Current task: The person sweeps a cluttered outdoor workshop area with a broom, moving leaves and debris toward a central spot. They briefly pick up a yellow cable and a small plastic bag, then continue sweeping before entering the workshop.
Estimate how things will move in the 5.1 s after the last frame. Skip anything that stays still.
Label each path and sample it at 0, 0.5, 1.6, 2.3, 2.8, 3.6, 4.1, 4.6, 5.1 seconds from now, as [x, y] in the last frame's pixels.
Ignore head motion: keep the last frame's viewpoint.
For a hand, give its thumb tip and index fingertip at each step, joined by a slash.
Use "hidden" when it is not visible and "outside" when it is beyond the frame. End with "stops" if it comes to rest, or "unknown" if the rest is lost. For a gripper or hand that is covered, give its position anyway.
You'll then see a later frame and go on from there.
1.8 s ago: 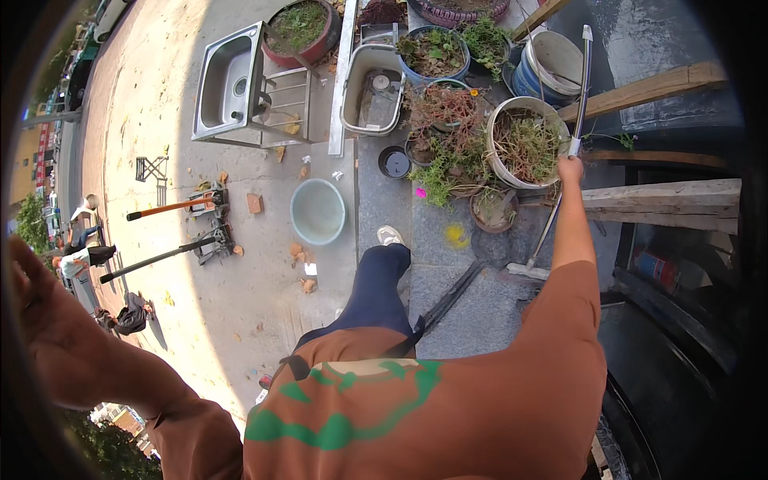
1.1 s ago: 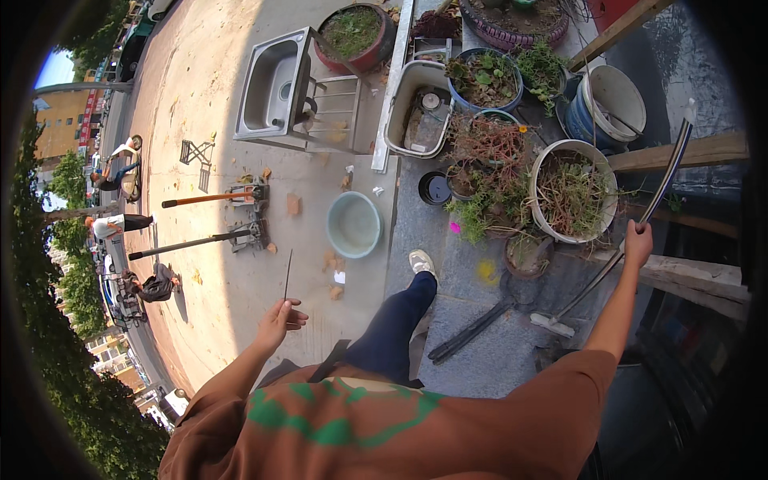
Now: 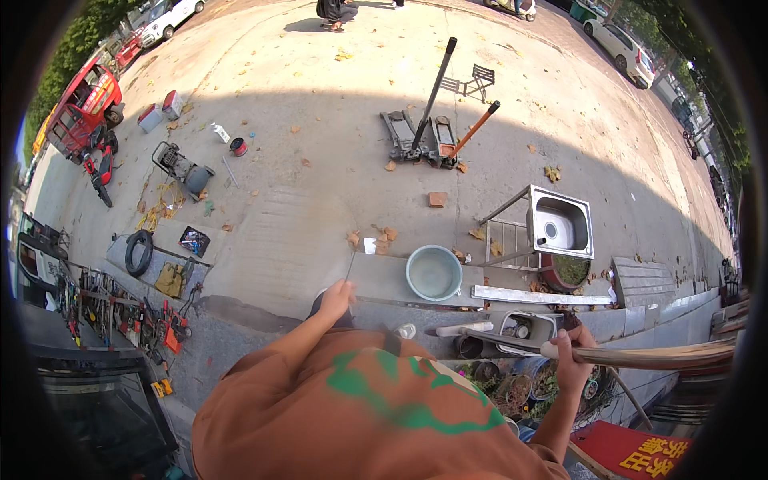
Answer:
long-handled broom: [546, 349] [420, 271] [371, 234] [386, 189] [412, 206] [332, 130] [294, 117] [222, 140] [219, 156]
thin metal rod: [350, 266] hidden [248, 251] [268, 245] [288, 208] [247, 181] [225, 197] [219, 201] [197, 215]
white paper scrap: [370, 245] [370, 245] [370, 245] [348, 195] [342, 158] [342, 158] [278, 128] [288, 140] [288, 140]
left hand: [348, 284]/[354, 289] [305, 310]/[314, 312] [253, 267]/[262, 269] [279, 256]/[287, 257] [297, 219]/[305, 221] [254, 187]/[261, 189] [236, 199]/[242, 199] [228, 199]/[233, 197] [205, 211]/[210, 209]
right hand: [563, 330]/[565, 343] [447, 272]/[443, 265] [411, 270]/[411, 255] [424, 202]/[421, 197] [450, 206]/[445, 205] [356, 140]/[357, 141] [315, 122]/[314, 123] [246, 128]/[247, 128] [239, 138]/[240, 138]

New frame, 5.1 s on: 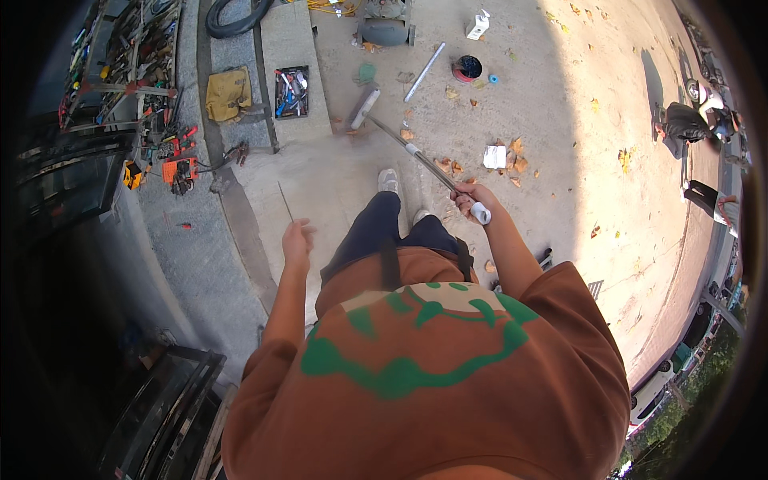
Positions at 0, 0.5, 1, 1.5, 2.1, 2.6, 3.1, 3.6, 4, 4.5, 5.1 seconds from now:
long-handled broom: [413, 149] [520, 195] [508, 203] [585, 212] [519, 166] [594, 154] [632, 129] [620, 183] [591, 241] [601, 194] [633, 67]
thin metal rod: [286, 202] [306, 176] [371, 144] [404, 145] [449, 113] [457, 71] [526, 73] [589, 95] [592, 96] [570, 59] [587, 75]
white paper scrap: [494, 156] [494, 156] [494, 156] [586, 141] [625, 127] hidden hidden hidden hidden hidden hidden
left hand: [298, 221]/[307, 221] [315, 198]/[325, 198] [372, 168]/[379, 173] [401, 167]/[406, 175] [443, 133]/[446, 141] [456, 87]/[459, 95] [527, 81]/[526, 88] [582, 99]/[575, 104] [586, 98]/[580, 103] [565, 66]/[561, 73] [587, 90]/[576, 102]
right hand: [458, 185]/[457, 192] [538, 243]/[540, 232] [542, 254]/[536, 244] [575, 267]/[580, 255] [541, 219]/[534, 211] [596, 182]/[595, 183] [631, 170]/[627, 163] [608, 224]/[602, 218] [579, 270]/[573, 269] [592, 209]/[591, 209] [630, 123]/[626, 118]

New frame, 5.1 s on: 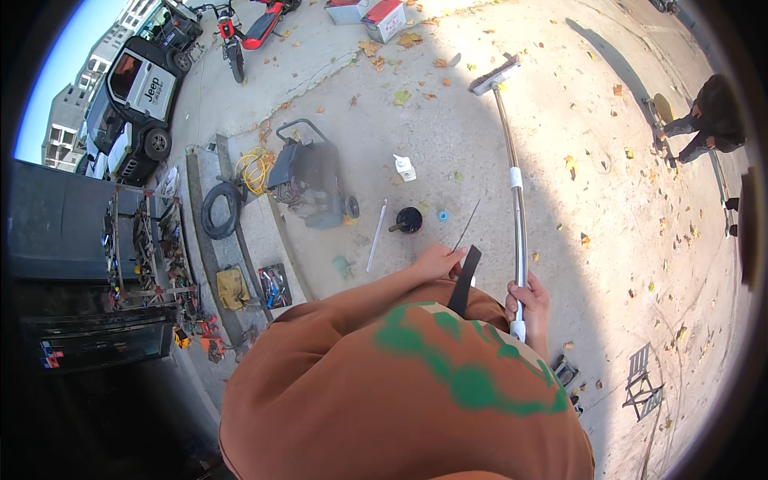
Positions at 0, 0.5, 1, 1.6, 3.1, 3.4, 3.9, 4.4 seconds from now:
long-handled broom: [516, 176] [487, 269] [504, 372] [511, 404] [488, 450] [467, 474] outside outside
thin metal rod: [466, 226] [489, 287] [505, 339] [521, 397] hidden [464, 471] outside outside
floor jack with grey handle: [563, 371] [563, 371] [563, 371] [563, 371] [541, 457] [537, 455] [530, 440] [513, 452]
left hand: [464, 252]/[456, 272] [466, 273]/[460, 284] [487, 362]/[485, 358] [500, 412]/[499, 407] [488, 450]/[486, 454] [466, 477]/[463, 476] outside outside
right hand: [515, 286]/[517, 271] [460, 337]/[461, 335] [454, 417]/[455, 408] outside outside outside outside outside

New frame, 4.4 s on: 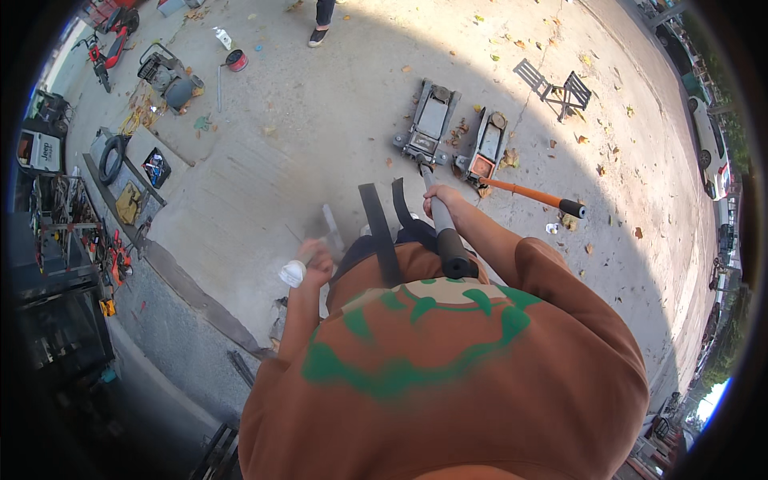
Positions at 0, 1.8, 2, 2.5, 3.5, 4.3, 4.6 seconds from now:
long-handled broom: [312, 252] [345, 309] [343, 311] [335, 253] [330, 146] [311, 112] [274, 122]
thin metal rod: [294, 235] [314, 313] [313, 310] [297, 258] [313, 117] [302, 85] [260, 95]
floor jack with grey handle: [430, 124] [401, 183] stops
floor jack with orange handle: [486, 149] [486, 149] [486, 148] [486, 149] [456, 198] [451, 204] [451, 206]
left hand: [315, 240]/[316, 246] [339, 319]/[341, 328] [339, 314]/[341, 321] [327, 270]/[330, 275] [322, 143]/[321, 146] [305, 109]/[302, 112] [260, 119]/[258, 122]
right hand: [425, 195]/[429, 193] [516, 202]/[520, 193] [546, 191]/[550, 182] [510, 233]/[509, 227] [413, 351]/[418, 337] [407, 359]/[419, 350] [429, 325]/[433, 326]

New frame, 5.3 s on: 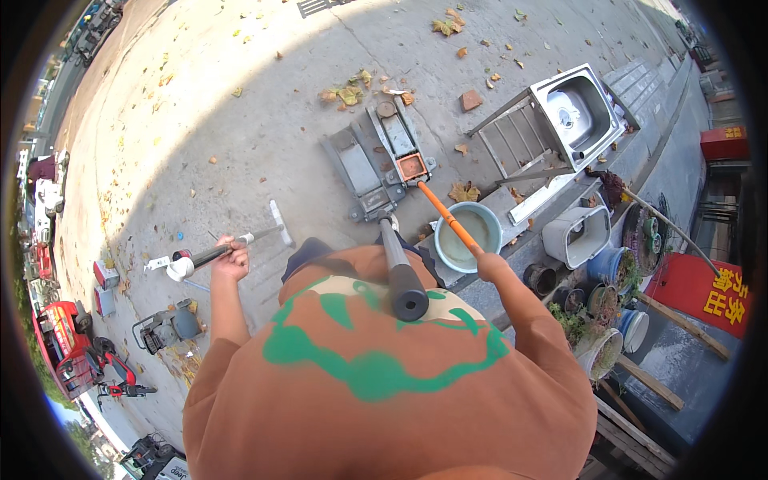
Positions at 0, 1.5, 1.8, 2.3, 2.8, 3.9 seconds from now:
long-handled broom: [244, 240] [234, 363] [251, 366] [265, 350] [286, 387] [296, 318]
thin metal rod: [215, 236] [212, 356] [221, 368] [236, 356] [259, 393] [272, 307]
floor jack with grey handle: [361, 173] [347, 195] [362, 203] [379, 192] stops
floor jack with orange handle: [398, 142] [396, 157] [396, 157] [400, 155] [402, 153] [414, 187]
left hand: [229, 234]/[228, 244] [232, 356]/[233, 361] [237, 364]/[238, 371] [259, 359]/[261, 360] [282, 391]/[284, 393] [305, 315]/[305, 316]
right hand: [485, 265]/[475, 242] [372, 345]/[372, 335] [417, 358]/[420, 351] [484, 319]/[486, 308] [486, 285]/[491, 282] [474, 304]/[475, 289]

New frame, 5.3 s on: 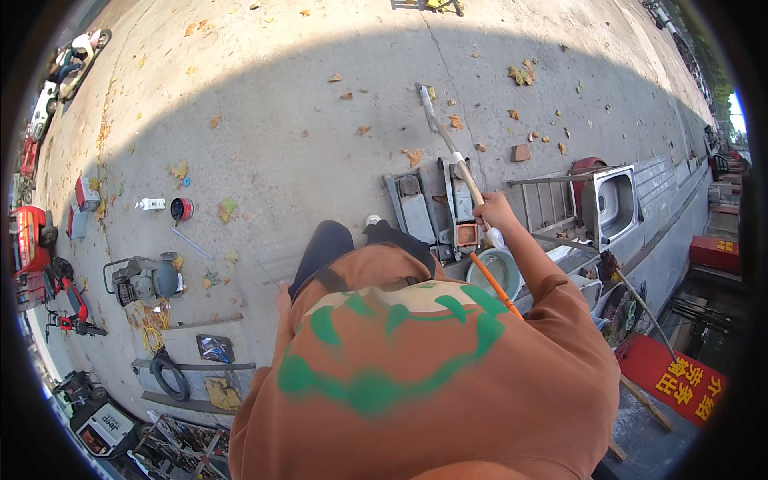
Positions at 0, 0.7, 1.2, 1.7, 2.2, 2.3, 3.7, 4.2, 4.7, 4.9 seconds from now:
long-handled broom: [458, 158] [289, 96] [193, 98] [174, 203] [167, 288] [162, 302] [186, 177] [184, 219] [185, 220] [186, 213]
thin metal rod: hidden hidden hidden hidden hidden hidden [100, 237] [167, 255] hidden hidden
left hand: [277, 281]/[286, 284] [251, 229]/[264, 233] [278, 283]/[286, 280] [310, 270]/[315, 266] [305, 292]/[305, 290] [299, 301]/[305, 294] [111, 251]/[118, 253] [181, 258]/[190, 259] [304, 258]/[310, 257] [296, 266]/[300, 267]
right hand: [475, 211]/[474, 206] [333, 103]/[330, 105] [248, 98]/[250, 96] [202, 150]/[205, 169] [176, 249]/[179, 252] [172, 271]/[174, 270] [197, 152]/[203, 153] [182, 168]/[184, 167] [185, 180]/[187, 180] [186, 181]/[187, 181]

